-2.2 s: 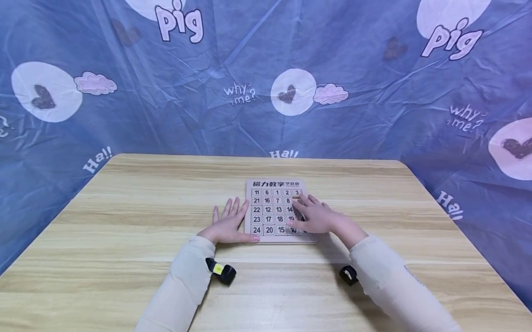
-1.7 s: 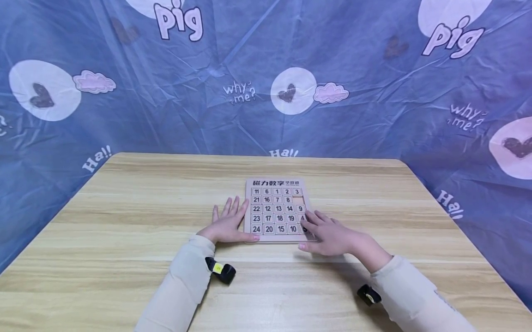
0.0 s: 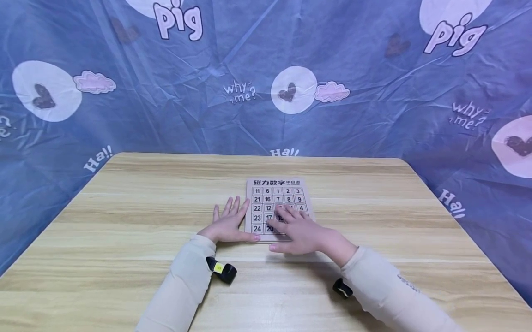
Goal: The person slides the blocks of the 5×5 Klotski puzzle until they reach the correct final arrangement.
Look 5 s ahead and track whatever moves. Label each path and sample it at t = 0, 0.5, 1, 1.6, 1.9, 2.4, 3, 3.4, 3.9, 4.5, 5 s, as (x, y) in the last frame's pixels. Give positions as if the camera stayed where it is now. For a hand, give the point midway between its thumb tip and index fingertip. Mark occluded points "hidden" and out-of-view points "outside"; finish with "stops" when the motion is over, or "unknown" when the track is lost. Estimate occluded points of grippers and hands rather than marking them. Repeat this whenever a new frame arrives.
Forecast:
number 7 tile: (278, 199) (278, 199) (278, 199) (278, 199) (278, 199) (278, 199) (278, 199) (278, 199) (278, 199) (272, 199) (268, 199)
number 16 tile: (268, 199) (268, 199) (268, 199) (268, 199) (268, 199) (268, 199) (268, 199) (268, 199) (268, 199) (261, 199) (257, 199)
number 23 tile: (257, 218) (257, 218) (257, 218) (257, 218) (257, 218) (257, 218) (257, 225) stops
number 24 tile: (257, 229) (262, 229) (268, 228) stops

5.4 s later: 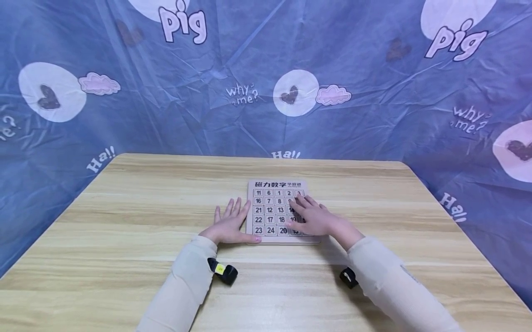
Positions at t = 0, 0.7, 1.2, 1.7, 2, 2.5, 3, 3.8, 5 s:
number 10 tile: hidden (307, 231) (306, 227) (305, 221) (304, 220) (305, 220) (305, 220) (305, 220) hidden
number 23 tile: (258, 231) (258, 231) (258, 231) (258, 231) (258, 231) (258, 231) (259, 230) hidden (271, 230)
number 24 tile: (271, 231) (271, 231) (271, 231) (271, 231) (271, 231) (271, 231) hidden hidden (283, 230)
right hand: (293, 214) (311, 239) (310, 239) (309, 231) (308, 230) (278, 236) (260, 244) unknown

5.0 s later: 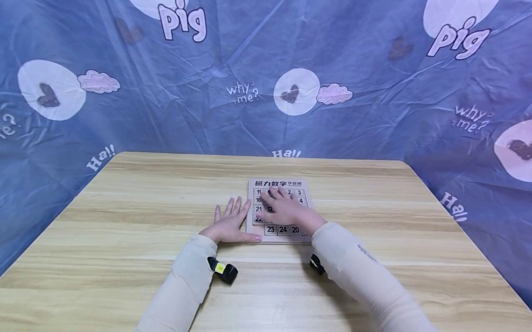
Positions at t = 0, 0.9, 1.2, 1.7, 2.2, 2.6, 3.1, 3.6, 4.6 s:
number 22 tile: (258, 219) hidden hidden (259, 230) stops

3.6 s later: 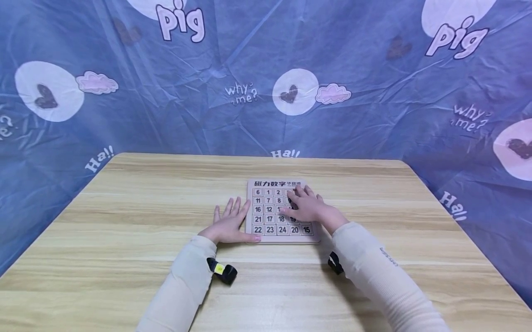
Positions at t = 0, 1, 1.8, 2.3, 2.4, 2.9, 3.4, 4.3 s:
number 15 tile: (307, 230) (307, 230) (305, 223) stops
number 22 tile: (258, 230) (258, 230) (258, 230) (258, 230) (258, 230) (258, 230) (265, 230) (270, 230)

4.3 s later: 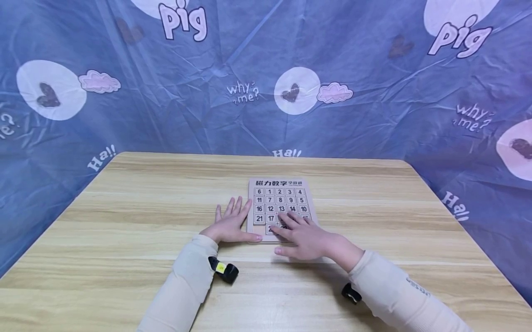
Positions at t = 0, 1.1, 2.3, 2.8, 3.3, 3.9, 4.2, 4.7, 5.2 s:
right hand: (277, 239) (263, 201) unknown

